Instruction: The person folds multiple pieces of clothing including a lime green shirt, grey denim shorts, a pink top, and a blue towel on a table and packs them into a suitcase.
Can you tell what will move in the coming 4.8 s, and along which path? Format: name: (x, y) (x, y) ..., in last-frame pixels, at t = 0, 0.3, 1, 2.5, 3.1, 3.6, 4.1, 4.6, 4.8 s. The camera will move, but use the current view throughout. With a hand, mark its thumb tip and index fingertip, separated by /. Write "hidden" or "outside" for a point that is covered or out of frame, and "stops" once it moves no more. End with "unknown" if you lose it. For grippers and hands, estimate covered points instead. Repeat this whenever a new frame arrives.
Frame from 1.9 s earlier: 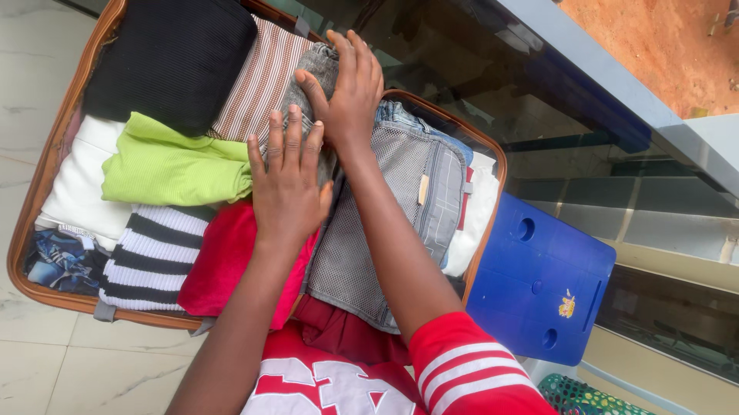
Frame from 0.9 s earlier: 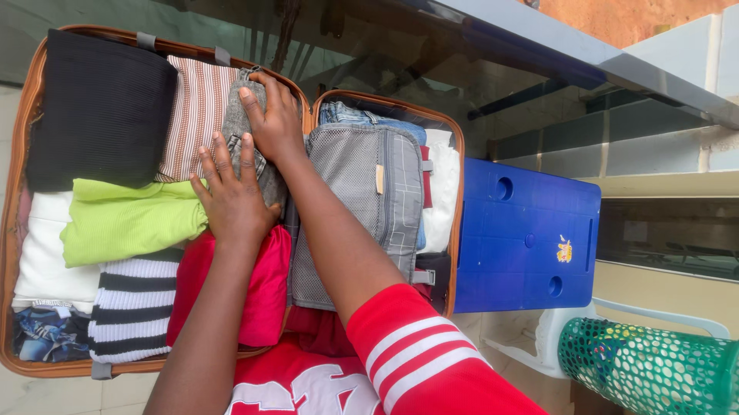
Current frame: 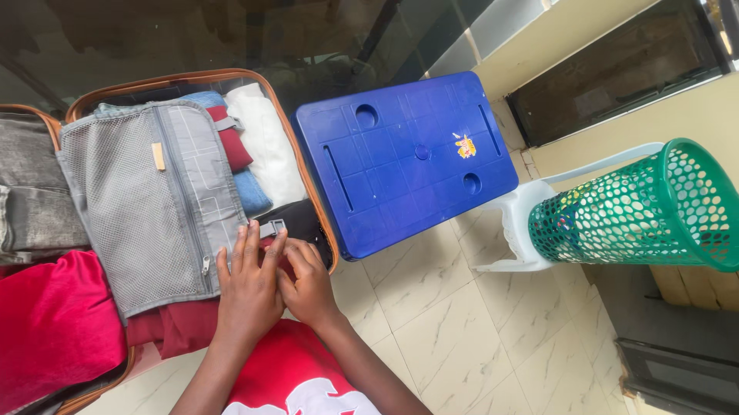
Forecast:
cream cloth: hidden hidden hidden (719, 191) (719, 191) (719, 191) (637, 217) (641, 221) (642, 221)
left hand: (275, 275)/(281, 230) (382, 315)/(377, 275) (515, 321)/(526, 314) (637, 266)/(635, 264) (676, 258)/(671, 256) (688, 205)/(682, 205) (628, 229)/(617, 219) (637, 237)/(629, 240) (654, 229)/(643, 232)
right hand: (276, 268)/(273, 248) (394, 309)/(392, 288) (526, 316)/(523, 292) (647, 260)/(644, 245) (664, 250)/(661, 237) (701, 210)/(694, 207) (641, 233)/(636, 232) (640, 244)/(622, 234) (626, 248)/(608, 244)

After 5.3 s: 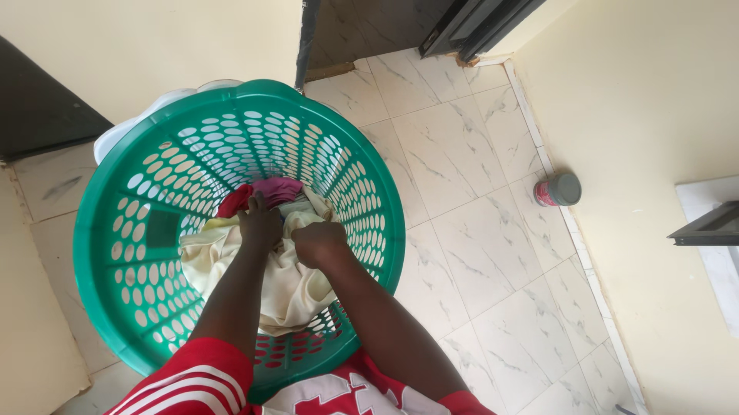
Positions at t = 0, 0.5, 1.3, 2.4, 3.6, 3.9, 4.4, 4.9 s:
pink ribbed top: (278, 189) (265, 191) (276, 196) outside outside outside outside outside
cream cloth: (268, 267) (249, 274) (247, 279) (281, 414) hidden hidden hidden hidden
left hand: (275, 215)/(272, 210) (261, 220)/(256, 218) (279, 205)/(280, 206) outside outside outside outside outside
right hand: (307, 249)/(297, 242) (285, 261)/(278, 252) (289, 259)/(285, 233) outside outside outside outside outside

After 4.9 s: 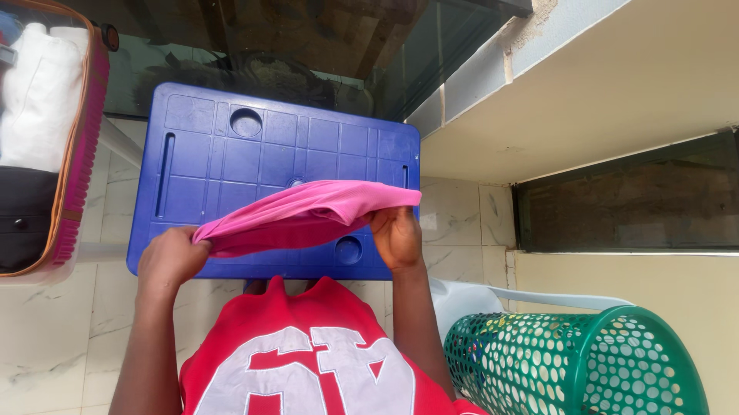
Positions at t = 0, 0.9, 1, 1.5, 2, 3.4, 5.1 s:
pink ribbed top: (306, 216) (278, 225) (287, 227) (305, 221) (324, 233) (302, 186) (275, 239)
left hand: (208, 247)/(206, 245) (283, 238)/(294, 192) (275, 236)/(285, 195) (307, 240)/(316, 207) (298, 213)/(325, 212) (216, 200)/(207, 193) (279, 176)/(290, 170)
right hand: (408, 198)/(380, 188) (318, 232)/(308, 231) (327, 229)/(320, 225) (320, 230)/(318, 220) (353, 219)/(343, 207) (404, 213)/(404, 199) (393, 250)/(401, 245)

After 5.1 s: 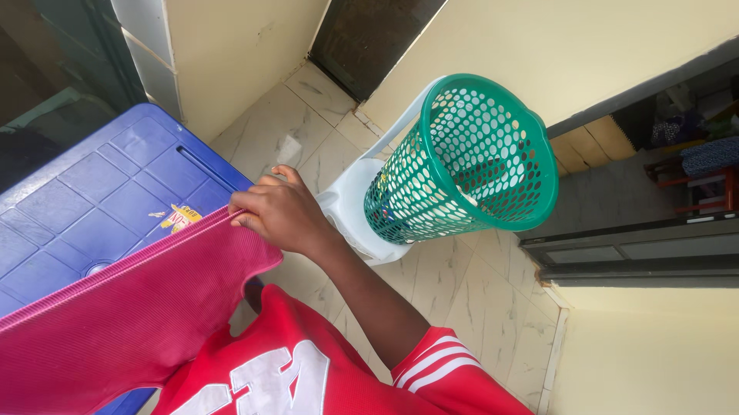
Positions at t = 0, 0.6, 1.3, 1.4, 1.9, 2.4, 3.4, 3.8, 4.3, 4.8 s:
pink ribbed top: (133, 317) (95, 232) (163, 153) (155, 146) (124, 207) (153, 212) (168, 208) (165, 207) (147, 204) (149, 215)
left hand: (58, 272)/(66, 253) outside outside outside (146, 306)/(122, 284) (163, 303)/(162, 297) (78, 210)/(78, 217) (94, 209)/(60, 208) (184, 224)/(155, 215) (191, 243)/(170, 227)
right hand: (236, 224)/(240, 213) (244, 153)/(248, 145) (250, 112)/(264, 98) (250, 153)/(270, 133) (213, 270)/(218, 243) (257, 177)/(263, 182) (237, 155)/(240, 134) (247, 148)/(246, 131) (211, 169)/(215, 158) (216, 191)/(226, 172)

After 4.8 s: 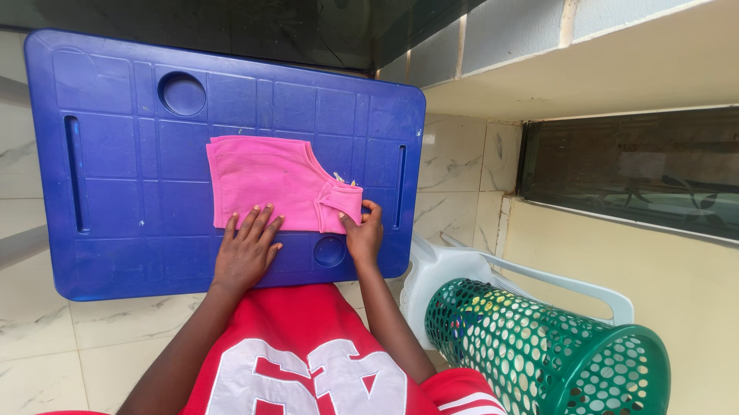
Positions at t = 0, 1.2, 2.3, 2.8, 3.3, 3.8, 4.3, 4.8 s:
pink ribbed top: (275, 187) (246, 211) (245, 222) (246, 217) (240, 215) (238, 214) (230, 251) (45, 320)
left hand: (281, 245)/(280, 216) (223, 249)/(241, 234) (281, 278)/(286, 259) (230, 236)/(237, 223) (212, 226)/(226, 210) (230, 226)/(209, 234) (193, 245)/(200, 237) outside
right hand: (339, 216)/(361, 208) (252, 233)/(248, 211) (274, 210)/(243, 186) (272, 215)/(267, 204) (245, 214)/(254, 203) (229, 190)/(241, 175) (214, 248)/(212, 220) outside/(4, 285)

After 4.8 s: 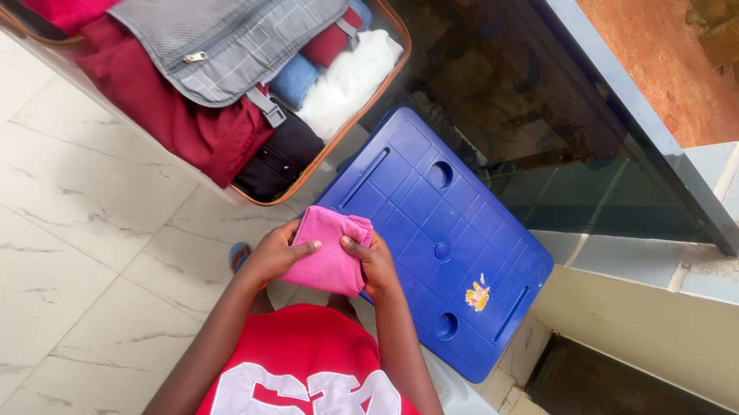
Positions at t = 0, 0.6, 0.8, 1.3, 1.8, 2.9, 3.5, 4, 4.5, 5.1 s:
pink ribbed top: (329, 250) (135, 125) (81, 70) outside outside outside outside outside outside outside
left hand: (319, 244)/(317, 229) (102, 112)/(112, 106) (44, 61)/(59, 53) outside outside outside outside outside outside outside
right hand: (342, 240)/(344, 221) (148, 101)/(163, 88) (83, 33)/(105, 25) outside outside outside outside outside outside outside

